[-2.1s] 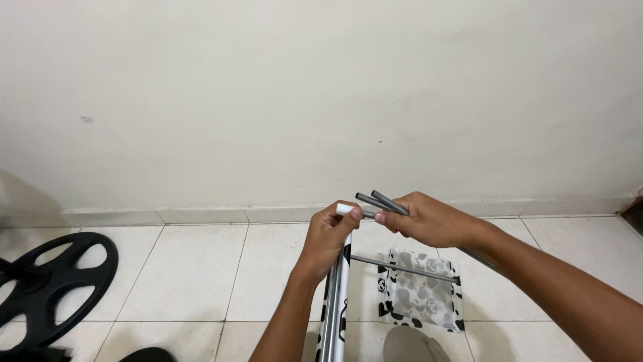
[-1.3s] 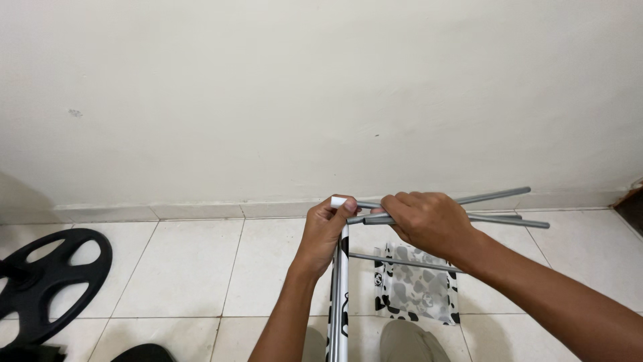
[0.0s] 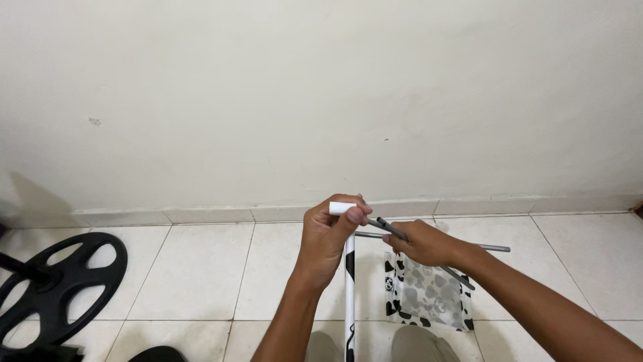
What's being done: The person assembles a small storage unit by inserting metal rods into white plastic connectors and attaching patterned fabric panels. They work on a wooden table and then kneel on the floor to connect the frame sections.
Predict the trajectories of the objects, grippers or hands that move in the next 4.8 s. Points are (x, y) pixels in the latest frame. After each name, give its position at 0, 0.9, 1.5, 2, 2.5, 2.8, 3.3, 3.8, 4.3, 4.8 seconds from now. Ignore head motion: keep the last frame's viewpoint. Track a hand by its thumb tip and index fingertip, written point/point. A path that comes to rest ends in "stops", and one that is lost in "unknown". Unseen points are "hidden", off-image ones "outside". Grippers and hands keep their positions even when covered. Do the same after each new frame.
cow-print shelf panel with white plastic ends: (349, 287) (336, 272) (345, 299) (327, 299) (340, 302) (335, 300) (339, 305) (315, 290) (345, 286) (363, 301)
bunch of gray metal rods: (422, 246) (444, 234) (444, 241) (447, 272) (456, 251) (448, 262) (457, 246) (488, 283) (466, 306) (479, 331)
left hand: (360, 209)/(369, 213) (366, 222)/(365, 223) (363, 225)/(359, 250) (371, 240)/(367, 257) (354, 219)/(352, 250) (359, 226)/(355, 254) (351, 226)/(351, 256) (289, 212)/(301, 238) (261, 222)/(275, 244) (288, 256)/(305, 273)
right hand: (386, 238)/(401, 248) (391, 232)/(408, 243) (389, 241)/(411, 252) (395, 244)/(413, 274) (396, 238)/(401, 234) (385, 245)/(408, 258) (390, 244)/(404, 239) (437, 241)/(463, 262) (429, 258)/(433, 275) (441, 280)/(449, 293)

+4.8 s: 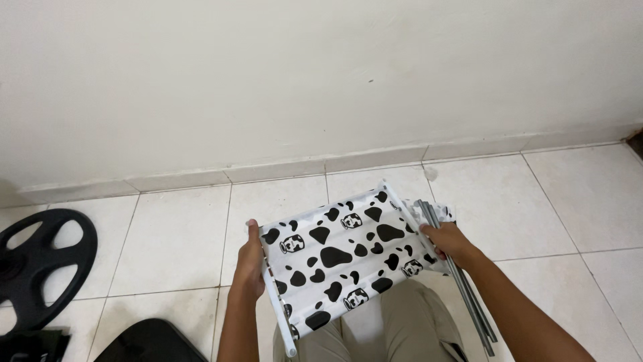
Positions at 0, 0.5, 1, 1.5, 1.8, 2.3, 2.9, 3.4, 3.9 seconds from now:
cow-print shelf panel with white plastic ends: (340, 259) (319, 253) (311, 258) (317, 259) (314, 263) (337, 250) (333, 226) (353, 221) (435, 196)
bunch of gray metal rods: (456, 274) (460, 283) (449, 295) (443, 292) (445, 288) (446, 262) (449, 229) (455, 230) outside
loose cow-print fabric sheets: (427, 226) (427, 226) (400, 229) (401, 224) (396, 222) (400, 200) (377, 184) (369, 87) hidden
left hand: (253, 222)/(275, 237) (272, 221)/(281, 236) (271, 232)/(278, 251) (274, 237)/(283, 256) (270, 242)/(279, 259) (300, 238)/(306, 243) (306, 184)/(310, 190) (301, 182)/(303, 191) (360, 126)/(375, 151)
right hand: (419, 227)/(427, 240) (439, 246)/(441, 256) (442, 267)/(447, 266) (426, 261)/(442, 267) (426, 261)/(433, 268) (424, 234)/(432, 232) (419, 192)/(428, 187) (424, 204)/(432, 201) (617, 156)/(598, 143)

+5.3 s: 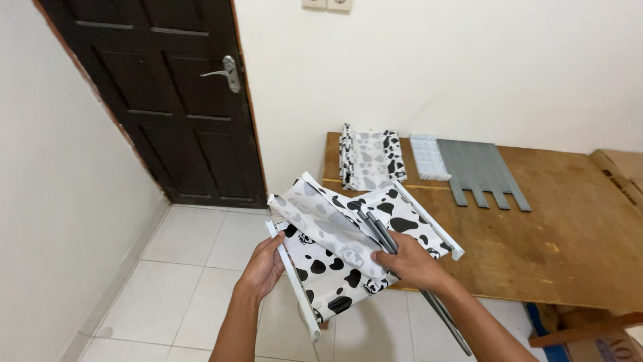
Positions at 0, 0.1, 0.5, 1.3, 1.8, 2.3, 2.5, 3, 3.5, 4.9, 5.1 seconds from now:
cow-print shelf panel with white plastic ends: (352, 259) (367, 262) (373, 276) (370, 274) (373, 279) (377, 270) stops
bunch of gray metal rods: (414, 277) (435, 279) (478, 275) (473, 220) (462, 217) (456, 235) (458, 235) (470, 244) (464, 243) (464, 240) (463, 236)
loose cow-print fabric sheets: (330, 223) (358, 223) (419, 213) (421, 169) (414, 173) (411, 200) (409, 202) (408, 209) (413, 196) (411, 213) (411, 209)
left hand: (281, 230)/(295, 234) (306, 227)/(318, 232) (346, 223)/(353, 229) (352, 206)/(354, 212) (350, 205)/(337, 199) (384, 205)/(366, 208) (384, 212)/(370, 213) (357, 210)/(352, 206) (358, 161)/(356, 159) (375, 237)/(379, 226) (373, 239)/(379, 224)
right hand: (374, 255)/(373, 248) (399, 256)/(400, 254) (446, 251)/(443, 248) (447, 208)/(448, 212) (440, 205)/(447, 210) (438, 229)/(441, 231) (436, 221)/(443, 234) (453, 230)/(453, 232) (449, 232)/(443, 227) (440, 227)/(449, 239) (440, 222)/(442, 228)

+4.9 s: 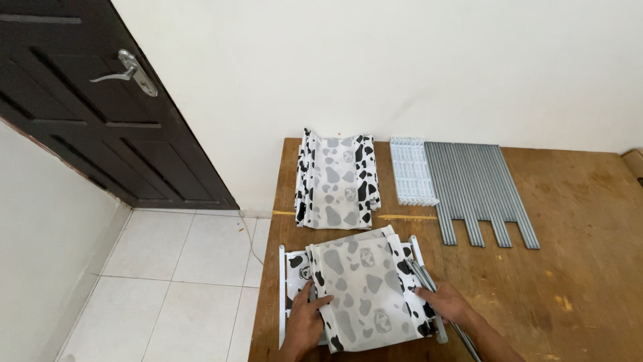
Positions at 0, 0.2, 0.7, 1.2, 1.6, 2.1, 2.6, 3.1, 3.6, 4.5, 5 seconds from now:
bunch of gray metal rods: (445, 312) (443, 310) (438, 302) (445, 271) (456, 238) (405, 203) (391, 198) (392, 190) (395, 191) (470, 228) (558, 236)
loose cow-print fabric sheets: (368, 290) (367, 287) (368, 282) (367, 263) (376, 246) (341, 172) (338, 170) (339, 160) stops
left hand: (322, 315)/(330, 295) (318, 321)/(329, 294) (314, 287)/(307, 278) (319, 254)/(316, 256) (325, 243)/(326, 247) (303, 176)/(300, 167) (302, 170)/(298, 162) (313, 154)/(296, 150) (397, 220)/(401, 231) (467, 239)/(478, 254) (546, 261)/(543, 270)
right hand: (415, 289)/(426, 305) (413, 288)/(418, 291) (413, 284)/(421, 294) (412, 259)/(425, 272) (431, 240)/(442, 242) (379, 181)/(386, 190) (372, 175)/(378, 168) (373, 159)/(381, 172) (389, 149)/(385, 164) (474, 221)/(461, 229) (560, 226)/(552, 233)

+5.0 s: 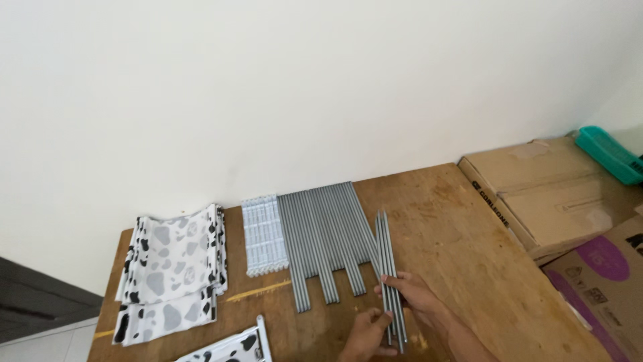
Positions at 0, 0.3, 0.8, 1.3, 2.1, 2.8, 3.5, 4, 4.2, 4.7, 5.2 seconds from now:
bunch of gray metal rods: (391, 282) (402, 273) (396, 267) (393, 266) (392, 263) (393, 260) (389, 250) (378, 231) (375, 223) (373, 217) (376, 214)
left hand: (388, 311)/(390, 320) (413, 309)/(412, 315) (408, 301)/(408, 306) (404, 300)/(405, 299) (404, 301)/(390, 297) (410, 319)/(400, 294) (397, 307)/(391, 281) (387, 280)/(383, 272) (386, 271)/(383, 258) (382, 263)/(381, 249) (385, 259)/(381, 243)
right hand: (385, 274)/(383, 282) (396, 269)/(394, 276) (389, 265)/(387, 278) (399, 282)/(395, 274) (401, 275)/(401, 270) (408, 280)/(405, 268) (414, 306)/(401, 278) (404, 281)/(391, 254) (403, 271)/(388, 246) (393, 256)/(383, 236) (397, 256)/(386, 233)

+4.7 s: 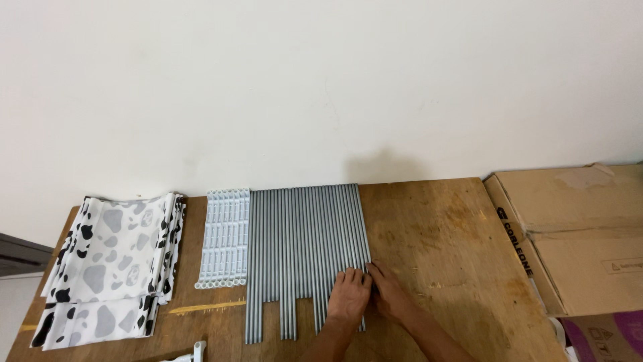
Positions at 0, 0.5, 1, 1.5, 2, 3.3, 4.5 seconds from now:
cow-print shelf panel with white plastic ends: (186, 358) (186, 358) (186, 358) (186, 358) outside outside outside
left hand: (359, 297)/(363, 278) (361, 297)/(362, 275) (263, 345)/(255, 332) outside outside outside outside
right hand: (375, 291)/(369, 262) (379, 293)/(371, 261) (360, 301)/(365, 272) outside/(250, 351) outside/(228, 360) outside outside

